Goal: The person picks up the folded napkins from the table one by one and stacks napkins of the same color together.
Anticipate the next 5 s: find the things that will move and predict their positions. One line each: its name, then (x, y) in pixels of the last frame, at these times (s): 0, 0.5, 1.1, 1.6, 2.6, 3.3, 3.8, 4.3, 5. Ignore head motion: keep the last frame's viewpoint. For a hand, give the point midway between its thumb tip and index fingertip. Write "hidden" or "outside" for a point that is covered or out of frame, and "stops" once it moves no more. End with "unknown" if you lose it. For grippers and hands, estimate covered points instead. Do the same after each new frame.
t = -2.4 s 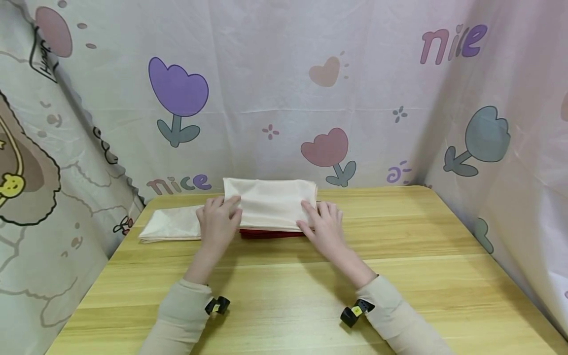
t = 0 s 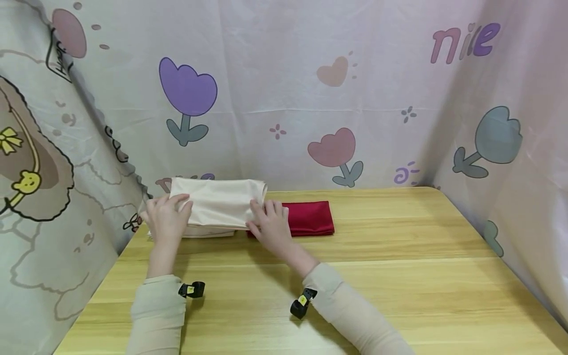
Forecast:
cream folded napkin: (217, 203) (206, 205) (197, 210) (194, 211) (196, 213) stops
left hand: (180, 199) (170, 202) (161, 208) (156, 210) (161, 212) (161, 214) stops
right hand: (242, 213) (231, 214) (221, 217) (217, 218) (216, 218) (214, 219) (213, 219) (217, 217) (219, 218)

